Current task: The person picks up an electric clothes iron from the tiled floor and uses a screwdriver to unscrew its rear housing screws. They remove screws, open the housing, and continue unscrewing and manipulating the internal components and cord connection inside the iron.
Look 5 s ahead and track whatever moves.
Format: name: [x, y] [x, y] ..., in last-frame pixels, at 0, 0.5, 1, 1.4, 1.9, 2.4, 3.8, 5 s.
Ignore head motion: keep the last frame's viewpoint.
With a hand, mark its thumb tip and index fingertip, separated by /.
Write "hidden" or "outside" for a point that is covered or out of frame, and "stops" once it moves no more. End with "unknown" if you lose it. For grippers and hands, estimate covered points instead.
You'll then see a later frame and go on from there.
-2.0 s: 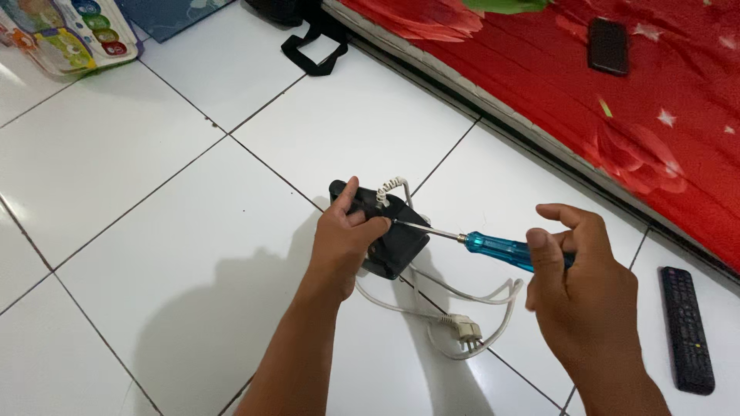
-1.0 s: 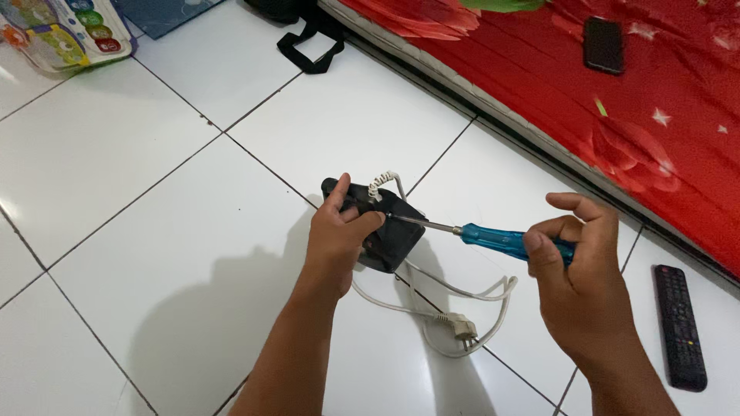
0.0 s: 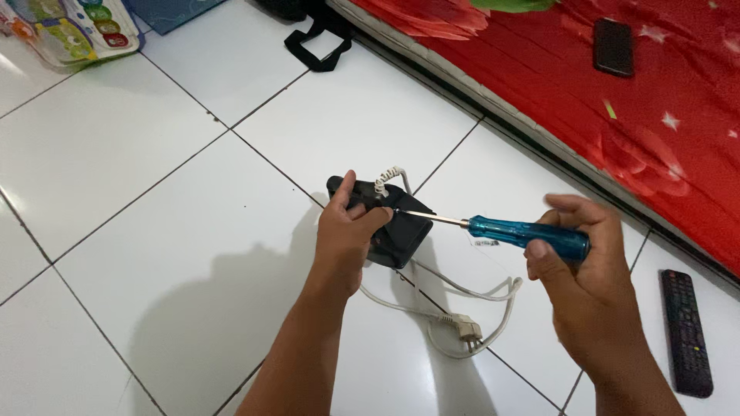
blue-handled screwdriver: [490, 228] [492, 232] [492, 234] [492, 228] [490, 229] [493, 232] [497, 232] [549, 231]
left hand: [386, 211]/[351, 178] [388, 213]/[353, 178] [390, 213]/[353, 179] [389, 212]/[352, 177] [387, 210]/[352, 177] [388, 212]/[353, 177] [393, 209]/[357, 177] [397, 226]/[352, 185]
right hand: [535, 241]/[562, 200] [548, 225]/[564, 203] [550, 233]/[559, 221] [534, 253]/[574, 196] [541, 241]/[565, 198] [555, 222]/[554, 225] [544, 238]/[562, 213] [594, 227]/[603, 228]

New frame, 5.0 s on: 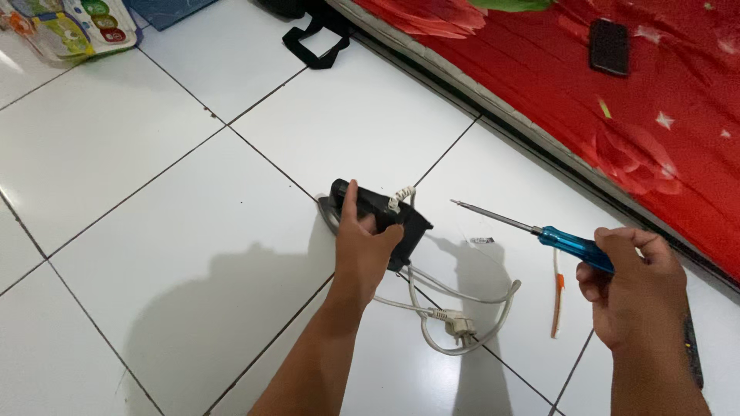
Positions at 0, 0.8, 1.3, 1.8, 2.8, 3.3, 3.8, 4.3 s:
black electric clothes iron with white cord: [375, 223] [357, 220] [351, 226] [351, 226] [351, 226] [360, 228] [350, 228] [352, 228]
blue-handled screwdriver: [555, 238] [534, 243] [522, 242] [552, 242] [549, 236] [420, 237] [403, 237] [407, 237]
black plastic rear cover of the iron: [409, 231] [397, 235] [393, 240] [389, 245] [389, 245] [392, 240] [383, 246] [386, 248]
small metal screw: [454, 201] [451, 206] [438, 206] [446, 225] [458, 256] hidden hidden hidden
left hand: [398, 231]/[351, 187] [386, 242]/[331, 196] [430, 206]/[434, 205] [451, 219]/[458, 221] [445, 301]/[451, 294] [360, 245]/[376, 191] [357, 247]/[376, 209] [360, 249]/[377, 206]
right hand: [603, 235]/[613, 236] [567, 242]/[575, 244] [555, 238]/[557, 242] [587, 246]/[591, 253] [614, 216]/[593, 222] [389, 243]/[407, 225] [379, 250]/[394, 237] [381, 246]/[399, 226]

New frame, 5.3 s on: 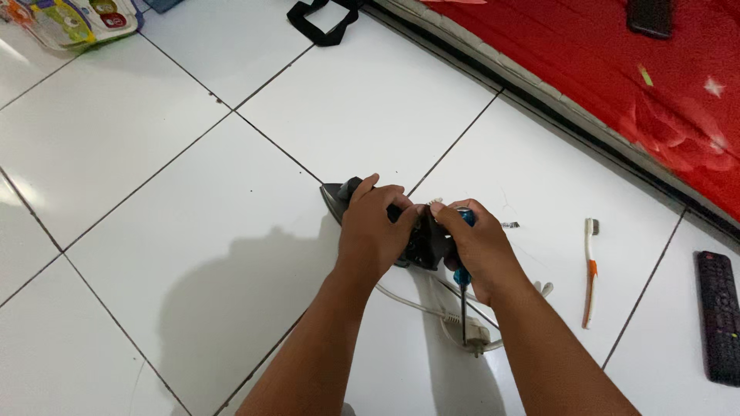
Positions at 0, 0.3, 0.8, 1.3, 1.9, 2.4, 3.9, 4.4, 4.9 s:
blue-handled screwdriver: [461, 272] [458, 270] [454, 269] [463, 263] [489, 270] [494, 220] [601, 281] [580, 298] [578, 301]
black plastic rear cover of the iron: [430, 242] [434, 243] [439, 245] [447, 241] [450, 242] [463, 249] [540, 274] [535, 295] [524, 302]
left hand: [418, 211]/[408, 214] [421, 217]/[414, 214] [426, 228]/[420, 218] [422, 232]/[419, 220] [435, 224]/[431, 211] [426, 218]/[426, 211] [500, 276]/[505, 257] [526, 251]/[525, 252] [518, 253]/[521, 253]
right hand: [433, 206]/[439, 218] [435, 212]/[443, 215] [446, 211]/[446, 215] [457, 206]/[458, 214] [446, 230]/[457, 226] [468, 234]/[474, 233] [533, 253]/[541, 261] [519, 268]/[523, 271] [521, 280]/[525, 285]

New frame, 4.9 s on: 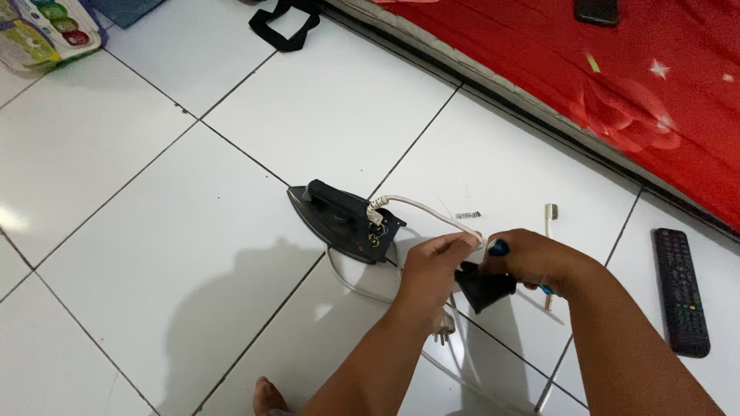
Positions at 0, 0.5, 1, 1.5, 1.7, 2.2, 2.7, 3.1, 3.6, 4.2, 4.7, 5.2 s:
black electric clothes iron with white cord: [345, 221] [342, 219] [346, 224] [369, 227] [379, 231] [397, 250] [392, 247] [370, 233] [371, 229] [367, 218] [366, 213] [371, 218]
blue-handled screwdriver: [538, 283] [513, 275] [471, 230] [520, 245] [546, 245] [569, 246] [558, 248] [538, 251] [507, 249] [539, 226] [527, 175] [477, 206]
black plastic rear cover of the iron: [484, 287] [464, 277] [448, 275] [435, 262] [472, 273] [481, 270] [470, 267] [453, 263] [429, 245] [412, 249] [412, 249] hidden
left hand: [473, 240]/[479, 239] [344, 216]/[309, 210] [349, 212]/[306, 188] [338, 192]/[312, 174] [343, 191]/[318, 175] [356, 194]/[348, 188] [353, 195]/[342, 184] [350, 195]/[327, 169] [346, 190]/[318, 178] [342, 193]/[302, 177] [327, 177]/[294, 174] [323, 175]/[292, 181]
right hand: [484, 267]/[489, 272] [471, 261]/[475, 263] [440, 239]/[448, 222] [473, 221]/[471, 221] [498, 217]/[489, 208] [523, 211]/[510, 193] [516, 211]/[501, 196] [487, 218]/[478, 206] [466, 210]/[463, 200] [541, 159]/[514, 164] [624, 128]/[562, 168] [550, 184]/[505, 198]

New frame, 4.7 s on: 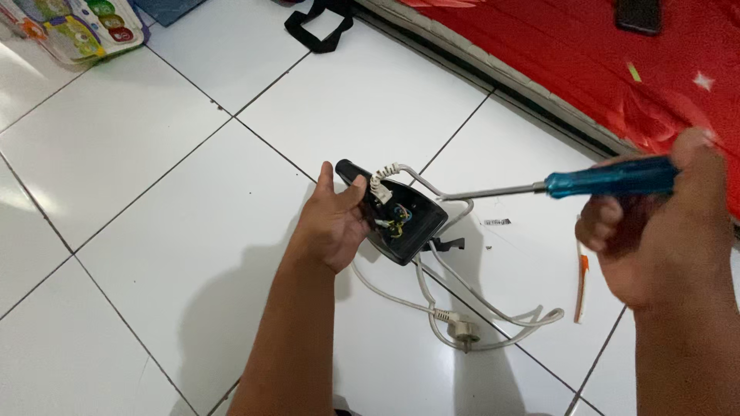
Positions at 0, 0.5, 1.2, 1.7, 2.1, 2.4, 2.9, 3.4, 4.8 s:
blue-handled screwdriver: [572, 184] [518, 213] [504, 218] [496, 217] [503, 212] [505, 211] [503, 212] [486, 215] [474, 209]
left hand: [362, 178]/[325, 173] [357, 175]/[323, 180] [362, 178]/[327, 184] [362, 176]/[327, 183] [364, 175]/[326, 182] [362, 176]/[324, 183] [362, 177]/[326, 184] [363, 178]/[327, 177] [362, 167]/[335, 149]
right hand: [685, 139]/[610, 177] [599, 194]/[547, 206] [584, 199]/[536, 210] [570, 206]/[528, 210] [579, 202]/[537, 206] [581, 202]/[540, 206] [578, 201]/[538, 208] [536, 199]/[522, 205] [490, 216]/[484, 217]

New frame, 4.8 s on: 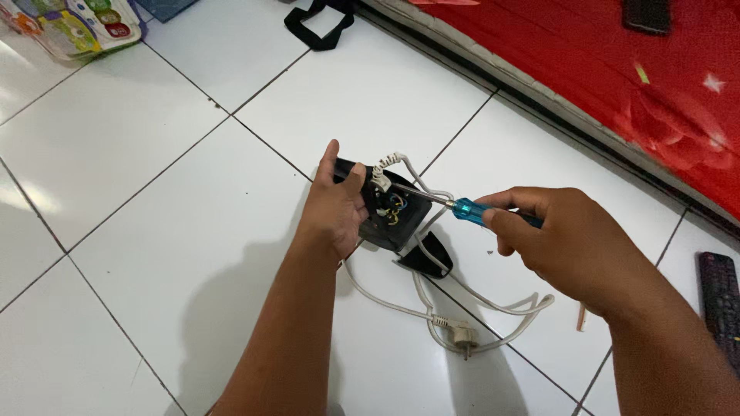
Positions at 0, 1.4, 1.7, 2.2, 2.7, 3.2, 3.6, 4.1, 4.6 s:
black electric clothes iron with white cord: [384, 208] [396, 228] [408, 234] [408, 231] [411, 227] stops
blue-handled screwdriver: [475, 213] [484, 229] [505, 227] [492, 226] [490, 218] [498, 215] [490, 223] [495, 214] [502, 215]
left hand: [360, 168]/[333, 149] [355, 182]/[334, 174] [369, 187]/[347, 176] stops
right hand: [492, 220]/[486, 221] [508, 271]/[507, 252] [524, 232]/[568, 164] [504, 257]/[519, 198] [514, 239]/[533, 203] [541, 228]/[575, 201] [523, 249]/[539, 194] [528, 234]/[540, 194] [551, 226]/[578, 196]

